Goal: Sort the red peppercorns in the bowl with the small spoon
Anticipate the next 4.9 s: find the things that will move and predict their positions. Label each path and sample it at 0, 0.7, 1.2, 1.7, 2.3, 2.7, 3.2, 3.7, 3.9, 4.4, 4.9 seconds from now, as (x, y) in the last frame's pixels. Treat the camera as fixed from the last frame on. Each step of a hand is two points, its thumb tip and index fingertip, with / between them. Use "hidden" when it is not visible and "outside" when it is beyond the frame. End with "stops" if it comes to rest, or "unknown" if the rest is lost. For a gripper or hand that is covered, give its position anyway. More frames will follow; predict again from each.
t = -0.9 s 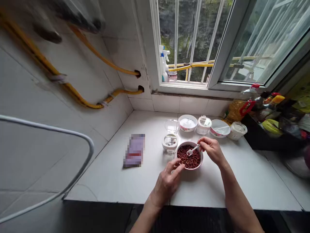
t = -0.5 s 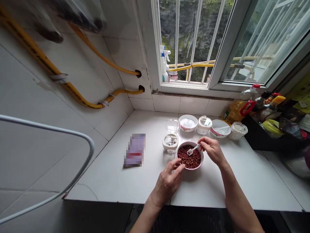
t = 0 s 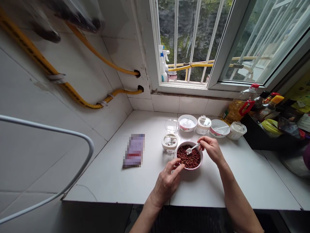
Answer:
small white plastic spoon: (193, 148) (179, 138) (191, 153) (192, 151) (184, 136) (187, 140) (192, 150) (191, 148) (188, 151) (190, 147) (192, 149)
right hand: (199, 141)/(197, 143) (190, 141)/(185, 141) (197, 145)/(195, 149) (198, 142)/(197, 144) (194, 135)/(190, 135) (196, 139)/(192, 139) (197, 143)/(194, 146) (197, 141)/(195, 144) (194, 144)/(192, 147) (197, 141)/(195, 143) (198, 142)/(196, 144)

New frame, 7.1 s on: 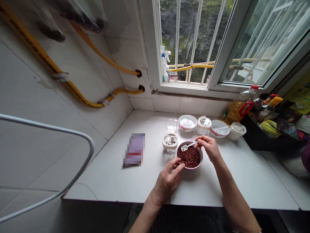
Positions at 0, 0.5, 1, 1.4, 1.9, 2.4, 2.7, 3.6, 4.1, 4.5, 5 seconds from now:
small white plastic spoon: (189, 146) (177, 141) (188, 152) (190, 150) (190, 150) (189, 150) (187, 149) (180, 137) (190, 149) stops
right hand: (196, 139)/(195, 141) (185, 143)/(180, 144) (195, 145)/(193, 149) (196, 142)/(194, 145) (195, 143)/(193, 145) (194, 143)/(193, 145) (193, 143)/(191, 145) (190, 137)/(186, 137) (197, 143)/(193, 146) stops

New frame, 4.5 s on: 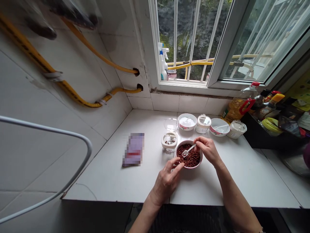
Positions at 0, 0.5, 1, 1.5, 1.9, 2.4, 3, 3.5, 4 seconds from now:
small white plastic spoon: (189, 150) (190, 149) (188, 150) (186, 135) (187, 140) (186, 150) (188, 147) (176, 140) (187, 152)
right hand: (196, 142)/(193, 145) (196, 142)/(194, 144) (194, 143)/(192, 145) (196, 134)/(193, 135) (196, 138)/(192, 139) (192, 143)/(191, 147) (195, 140)/(194, 142) (186, 141)/(181, 143) (193, 144)/(192, 148)

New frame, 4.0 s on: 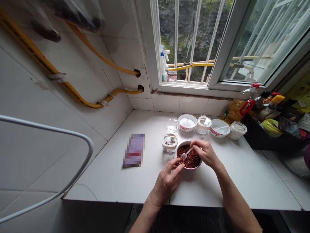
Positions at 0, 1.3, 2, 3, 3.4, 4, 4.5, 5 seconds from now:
small white plastic spoon: (187, 153) (188, 151) (188, 154) (191, 153) (183, 136) (198, 142) (196, 147) (194, 148)
right hand: (193, 145)/(192, 149) (194, 144)/(192, 147) (193, 146)/(192, 149) (195, 145)/(195, 148) (192, 135)/(189, 135) (205, 138)/(202, 140) (201, 140)/(199, 144) (201, 140)/(198, 144)

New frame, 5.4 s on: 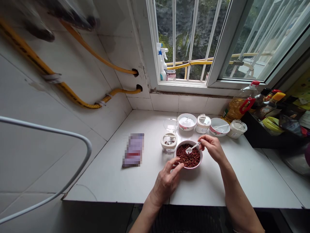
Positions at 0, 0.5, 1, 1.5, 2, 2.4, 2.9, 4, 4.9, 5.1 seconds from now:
small white plastic spoon: (193, 148) (175, 140) (194, 147) (192, 148) (192, 149) (192, 146) (176, 140) (189, 149) (178, 138) (177, 139)
right hand: (199, 138)/(198, 142) (184, 141)/(179, 142) (200, 140)/(198, 144) (198, 140)/(197, 143) (198, 141)/(196, 144) (198, 138)/(197, 141) (185, 141)/(180, 143) (195, 140)/(194, 143) (186, 138)/(182, 137) (187, 141)/(181, 141)

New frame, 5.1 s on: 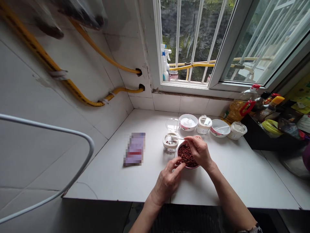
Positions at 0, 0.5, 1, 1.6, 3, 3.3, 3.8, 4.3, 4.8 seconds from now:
small white plastic spoon: (179, 139) (188, 150) (188, 151) (190, 151) (188, 141) (190, 150) stops
right hand: (189, 141)/(183, 141) (194, 144)/(192, 148) (194, 145)/(192, 148) (195, 144)/(194, 146) (197, 139)/(193, 139) (196, 143)/(193, 147) (196, 142)/(194, 144) stops

